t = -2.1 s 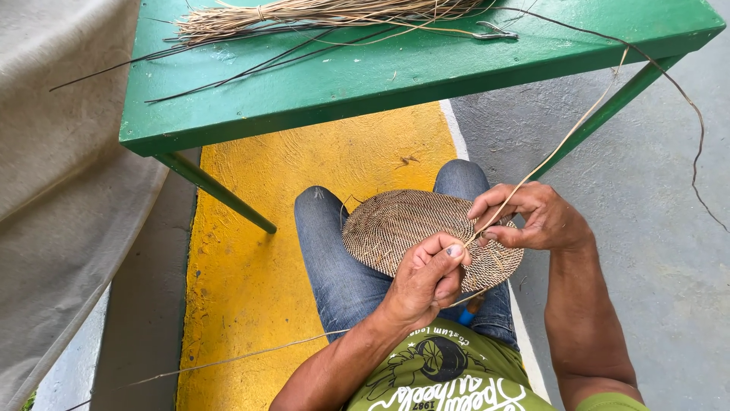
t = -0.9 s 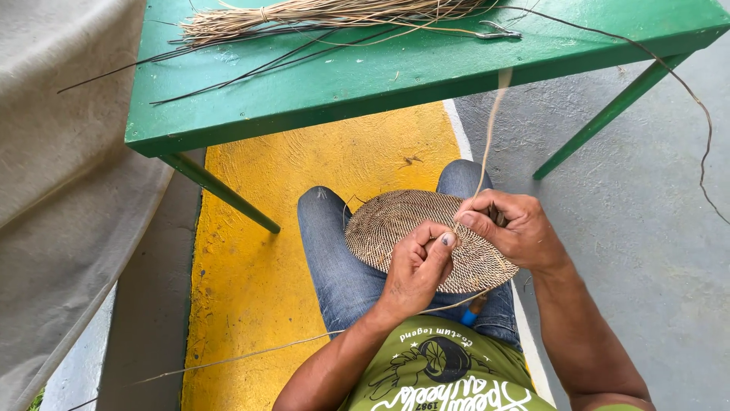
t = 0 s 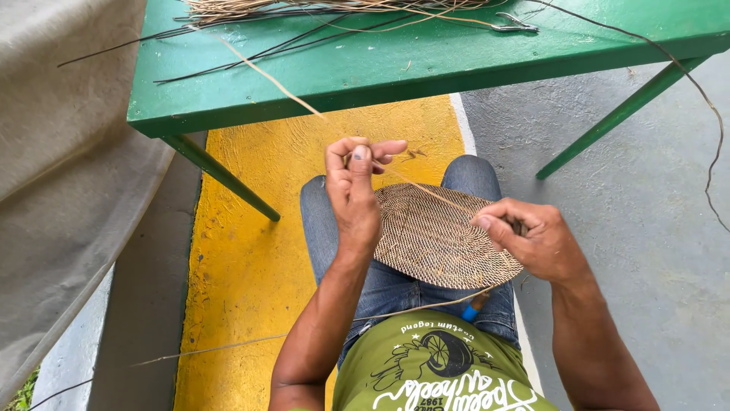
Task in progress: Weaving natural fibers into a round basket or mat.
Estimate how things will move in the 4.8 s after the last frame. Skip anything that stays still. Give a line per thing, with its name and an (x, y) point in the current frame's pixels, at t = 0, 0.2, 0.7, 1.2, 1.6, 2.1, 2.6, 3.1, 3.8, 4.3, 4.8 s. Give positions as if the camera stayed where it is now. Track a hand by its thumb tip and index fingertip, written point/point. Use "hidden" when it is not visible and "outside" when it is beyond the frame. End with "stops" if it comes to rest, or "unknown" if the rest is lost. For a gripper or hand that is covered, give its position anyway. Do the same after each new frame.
small wooden-handled knife: (517, 227) (516, 214) (524, 189) (499, 204) (500, 206) (518, 180) (487, 191) (477, 194) (452, 80) (434, 45) (442, 37)
long pale fiber strand: (325, 119) (417, 168) (344, 228) (375, 232) (381, 234) (365, 220) (286, 212) (349, 247) (334, 263) (315, 255) (280, 252)
left hand: (361, 148)/(368, 147) (401, 191)/(391, 203) (457, 199)/(457, 196) (463, 204)/(468, 218) (467, 220)/(473, 233) (445, 204)/(449, 211) (456, 217)/(453, 204) (438, 194)/(437, 207) (418, 198)/(424, 205) (405, 191)/(402, 192) (456, 202)/(456, 187)
right hand: (482, 228)/(475, 224) (486, 210)/(480, 206) (491, 204)/(501, 167) (496, 204)/(484, 182) (497, 207)/(495, 191) (528, 180)/(520, 157) (485, 195)/(483, 181) (477, 195)/(468, 175) (436, 87)/(437, 69) (430, 60)/(425, 60) (472, 201)/(470, 185)

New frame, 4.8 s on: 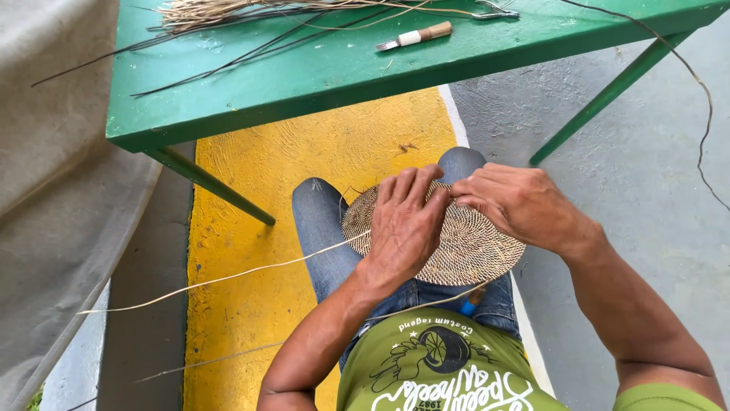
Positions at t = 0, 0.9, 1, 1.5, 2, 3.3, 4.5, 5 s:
oval woven fiber mat: (435, 233) (431, 215) (425, 215) (421, 196) (421, 196) (423, 209) (416, 229) (417, 234)
blue-handled awl: (473, 300) (470, 268) (459, 260) (466, 229) (480, 219) (527, 211) (511, 261) (526, 260)
long pale fiber strand: (268, 267) (544, 108) (544, 103) (662, 92) (578, 105) (639, 104) (577, 144) (563, 142)
left hand: (445, 206)/(444, 191) (462, 244)/(458, 223) (454, 230)/(451, 206) (471, 187)/(471, 175) (470, 189)/(479, 161) (468, 212)/(483, 189) (460, 269)/(456, 259) (459, 283)/(456, 271)
right hand: (461, 204)/(458, 188) (520, 176)/(517, 173) (513, 173)/(511, 170) (565, 156)/(562, 153) (492, 193)/(484, 190) (506, 182)/(503, 176) (482, 259)/(473, 256) (499, 258)/(492, 238)

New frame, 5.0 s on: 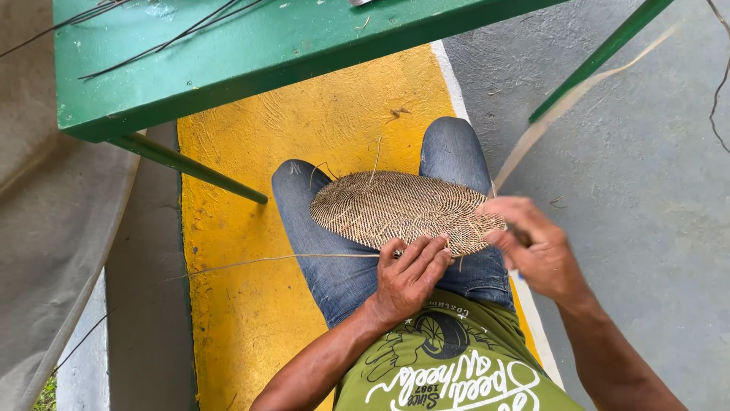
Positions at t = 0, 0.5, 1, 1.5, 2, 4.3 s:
oval woven fiber mat: (408, 213) (411, 213) (402, 204) (400, 190) (403, 182) (409, 181)
blue-handled awl: (519, 237) (511, 244) (510, 216) (504, 207) (542, 186) (642, 213)
long pale fiber strand: (559, 108) (459, 165) (483, 128) (496, 114) (504, 118) (483, 158)
left hand: (450, 263)/(446, 252) (450, 263)/(447, 254) (453, 220)/(455, 205) (455, 190)/(469, 171) (458, 170)/(473, 155) (460, 169)/(473, 159)
right hand: (490, 237)/(484, 216) (475, 261)/(473, 247) (475, 214)/(478, 202) (477, 191)/(487, 184) (518, 168)/(518, 166) (723, 168)/(667, 138)

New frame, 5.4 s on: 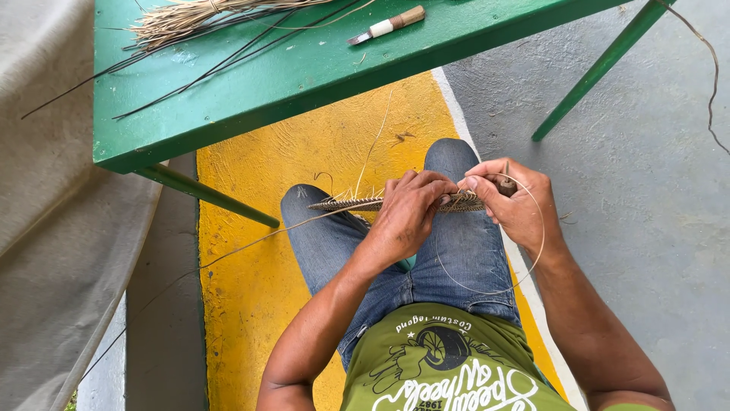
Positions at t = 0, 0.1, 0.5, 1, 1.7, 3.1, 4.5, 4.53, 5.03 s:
blue-handled awl: (503, 185) (501, 188) (506, 165) (500, 194) (510, 180) (520, 179) (512, 196) (517, 190) (684, 271)
long pale fiber strand: (522, 280) (524, 277) (556, 207) (551, 196) (553, 144) (549, 111) (443, 103) (445, 98) (586, 230)
left hand: (439, 202)/(455, 188) (439, 200)/(452, 185) (444, 183)/(457, 162) (455, 169)/(459, 157) (443, 178)/(463, 156) (455, 155)/(458, 148) (443, 161)/(463, 132) (444, 161)/(463, 132) (446, 155)/(463, 133)
right hand: (470, 182)/(470, 178) (469, 184)/(467, 179) (474, 160)/(470, 162) (468, 176)/(477, 159) (478, 168)/(482, 156) (493, 156)/(492, 147) (486, 166)/(494, 158) (490, 163)/(498, 156) (698, 247)/(673, 261)

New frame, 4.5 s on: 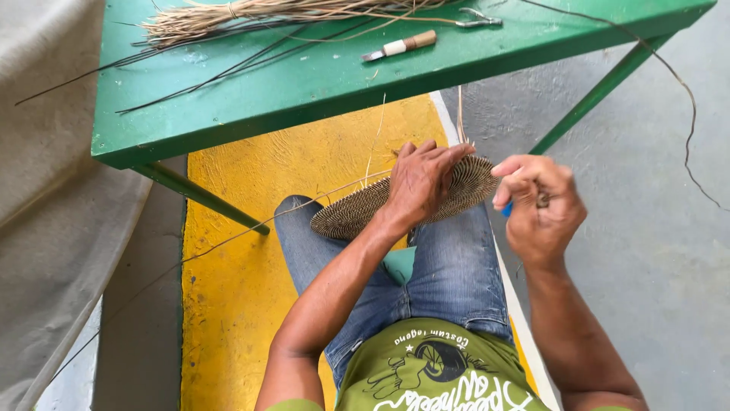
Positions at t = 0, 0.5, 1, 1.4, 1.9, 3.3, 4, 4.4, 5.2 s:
oval woven fiber mat: (404, 199) (402, 202) (403, 204) (405, 205) (401, 207) (403, 224) (400, 224) (397, 220) (405, 208)
blue-handled awl: (525, 203) (687, 274) (556, 220) (505, 199) (503, 178) (509, 230) (498, 226) (502, 225) (510, 196)
long pale fiber strand: (461, 114) (597, 237) (528, 251) (497, 258) (516, 255) (530, 287) (521, 285) (523, 272) (553, 170)
left hand: (450, 174)/(471, 148) (452, 170)/(469, 150) (457, 177)/(463, 159) (445, 186)/(455, 163) (441, 193)/(448, 178) (439, 235)/(438, 222) (421, 234)/(427, 227) (434, 226)/(439, 212) (458, 181)/(461, 173)
right hand: (500, 177)/(508, 170) (699, 253)/(676, 266) unknown

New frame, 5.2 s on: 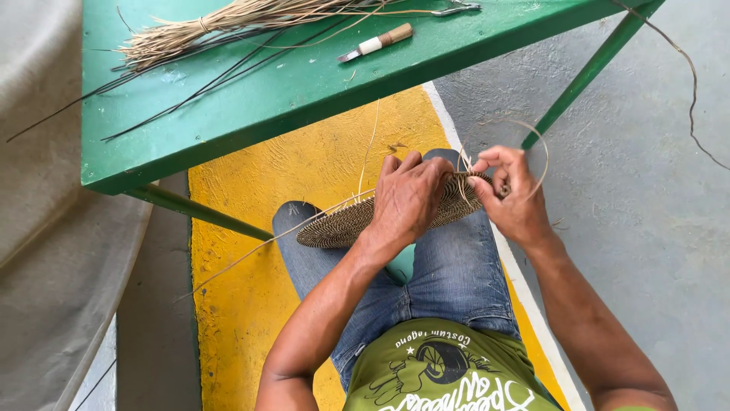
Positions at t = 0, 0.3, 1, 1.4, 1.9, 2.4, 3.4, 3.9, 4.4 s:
blue-handled awl: (503, 190) (505, 201) (488, 146) (478, 176) (511, 201) (675, 224) (491, 168) (482, 172) (485, 184)
long pale fiber strand: (545, 160) (528, 100) (479, 72) (454, 57) (468, 172) (537, 249) (517, 238) (523, 238) (526, 250)
left hand: (447, 179)/(448, 171) (451, 182)/(454, 171) (440, 189)/(463, 164) (437, 172)/(456, 148) (439, 170)/(454, 146) (441, 164)/(441, 151) (437, 191)/(442, 174) (440, 198)/(441, 184) (442, 213)/(442, 197)
right hand: (470, 180)/(485, 151) (467, 190)/(472, 180) (457, 146)/(459, 148) (449, 167)/(451, 161) (519, 172)/(514, 179) outside/(725, 171) (459, 162)/(455, 156) (452, 177)/(450, 179) (453, 193)/(451, 194)

